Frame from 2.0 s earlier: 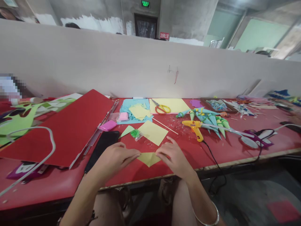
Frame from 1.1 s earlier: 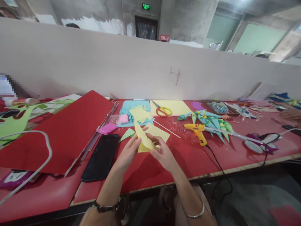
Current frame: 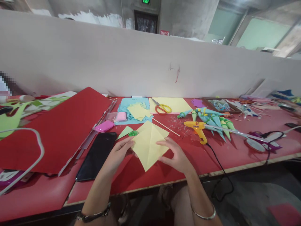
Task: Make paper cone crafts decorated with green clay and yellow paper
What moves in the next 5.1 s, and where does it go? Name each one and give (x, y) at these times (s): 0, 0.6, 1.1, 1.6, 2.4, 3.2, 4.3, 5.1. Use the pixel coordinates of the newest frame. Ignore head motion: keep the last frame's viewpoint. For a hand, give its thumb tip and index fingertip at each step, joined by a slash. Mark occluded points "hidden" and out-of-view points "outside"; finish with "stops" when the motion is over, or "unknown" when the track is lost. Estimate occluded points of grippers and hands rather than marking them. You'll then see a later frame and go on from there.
yellow folding paper: (149, 146) (149, 141) (149, 140) (155, 138) (153, 146) (144, 151) (146, 151) (151, 152)
left hand: (137, 141)/(142, 138) (133, 141)/(139, 134) (148, 145)/(147, 151) (151, 147)/(151, 152) (150, 154)/(150, 158) (151, 154)/(154, 150) (152, 151)/(148, 165) (149, 156)/(141, 170)
right hand: (160, 154)/(156, 146) (164, 143)/(163, 149) (163, 142)/(163, 143) (157, 145)/(154, 145) (150, 155)/(147, 147) (149, 161)/(144, 153) (153, 149)/(152, 149) (154, 153)/(156, 157)

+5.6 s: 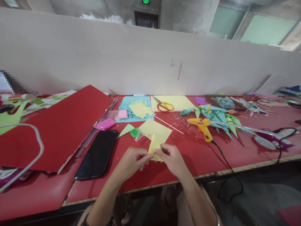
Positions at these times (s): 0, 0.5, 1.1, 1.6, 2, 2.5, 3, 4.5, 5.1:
yellow folding paper: (155, 149) (155, 149) (153, 160) (155, 159) (154, 154) (149, 149) (149, 155) (156, 151) (154, 147)
left hand: (153, 154)/(144, 168) (153, 151)/(149, 163) (151, 150)/(145, 161) (156, 155)/(149, 164) (153, 151)/(149, 161) (145, 144)/(144, 151) (151, 149)/(147, 160) (153, 150)/(155, 143) (150, 147)/(152, 141)
right hand: (154, 149)/(160, 158) (156, 146)/(150, 155) (150, 154)/(147, 157) (156, 147)/(157, 160) (164, 142)/(155, 150) (159, 144)/(153, 148) (154, 150)/(149, 152) (159, 146)/(156, 145) (160, 151)/(153, 143)

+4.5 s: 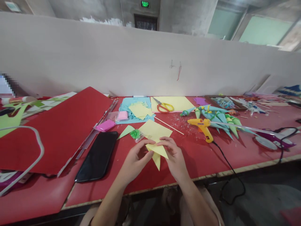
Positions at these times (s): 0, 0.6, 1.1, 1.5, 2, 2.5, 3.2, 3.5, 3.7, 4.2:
yellow folding paper: (157, 153) (155, 149) (158, 149) (156, 148) (157, 152) (154, 154) (157, 148) (159, 146) (162, 153) (160, 154)
left hand: (153, 151)/(156, 144) (150, 148)/(152, 142) (153, 150)/(157, 146) (151, 148)/(151, 151) (154, 150)/(152, 155) (152, 147)/(151, 159) (160, 153)/(159, 166) (158, 152)/(161, 164) (161, 158)/(160, 172) (159, 158)/(157, 170)
right hand: (160, 147)/(156, 146) (160, 152)/(154, 144) (161, 148)/(159, 149) (161, 148)/(157, 148) (159, 149)/(160, 142) (160, 157)/(152, 152) (160, 149)/(163, 150) (160, 147)/(159, 143) (157, 154)/(155, 156) (158, 148)/(156, 157)

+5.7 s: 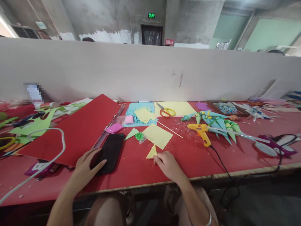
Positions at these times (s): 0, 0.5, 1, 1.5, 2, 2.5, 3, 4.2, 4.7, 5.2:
yellow folding paper: (152, 153) (152, 153) (145, 152) (141, 152) (138, 147) stops
yellow folding paper: (158, 136) (158, 136) (158, 136) (158, 136) (154, 133) (160, 144) (158, 151) (162, 155) stops
left hand: (106, 157)/(103, 149) (105, 162)/(104, 150) (103, 162)/(102, 149) (105, 162)/(104, 149) (93, 159)/(94, 152) (151, 166)/(152, 153) (158, 172)/(160, 156) (154, 169)/(160, 155) (160, 166)/(158, 152) (158, 166)/(157, 151)
right hand: (154, 155)/(155, 166) (154, 155)/(153, 166) (148, 154)/(152, 165) (144, 154)/(148, 164) (153, 140)/(152, 142) (163, 166)/(161, 154) (166, 186)/(162, 159) (167, 160)/(170, 165) (161, 154)/(166, 157) (160, 151)/(165, 154)

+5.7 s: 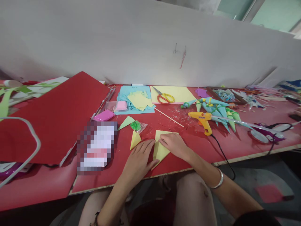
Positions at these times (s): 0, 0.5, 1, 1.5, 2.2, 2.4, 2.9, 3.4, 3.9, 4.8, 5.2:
yellow folding paper: (162, 147) (162, 147) (162, 147) (163, 145) (164, 146) (164, 145) (161, 144) (161, 158) (163, 164) (162, 156) (162, 159)
left hand: (157, 159)/(155, 142) (156, 162)/(160, 148) (154, 167)/(159, 150) (153, 168)/(159, 149) (153, 169)/(160, 149) (152, 168)/(160, 149) (162, 178)/(170, 154) (151, 178)/(165, 161) (147, 175)/(158, 167) (150, 162)/(143, 169) (151, 170)/(153, 169)
right hand: (159, 140)/(162, 143) (160, 139)/(162, 142) (159, 140)/(162, 142) (165, 168)/(155, 165) (184, 155)/(177, 146) (187, 146)/(182, 139) (167, 171)/(166, 156) (172, 175)/(164, 161) (174, 171)/(165, 167) (166, 160)/(169, 163) (168, 169)/(165, 170)

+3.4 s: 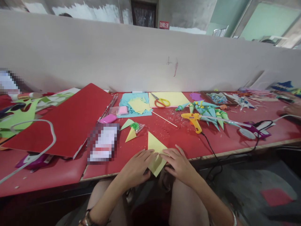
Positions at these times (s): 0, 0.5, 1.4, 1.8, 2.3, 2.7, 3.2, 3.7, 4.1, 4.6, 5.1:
left hand: (147, 170)/(159, 155) (144, 167)/(153, 160) (147, 157)/(141, 163) (147, 163)/(149, 162) (145, 158)/(139, 164) (145, 162)/(157, 158) (128, 168)/(146, 162) (127, 169)/(142, 163) (123, 172)/(142, 162) (120, 176)/(141, 162) (133, 175)/(143, 161)
right hand: (166, 168)/(159, 156) (167, 165)/(160, 161) (160, 155)/(163, 158) (162, 162)/(160, 163) (159, 156)/(165, 160) (160, 154)/(163, 158) (160, 154)/(162, 157) (153, 166)/(144, 160) (160, 167)/(154, 160) (172, 166)/(163, 157) (159, 158)/(153, 148)

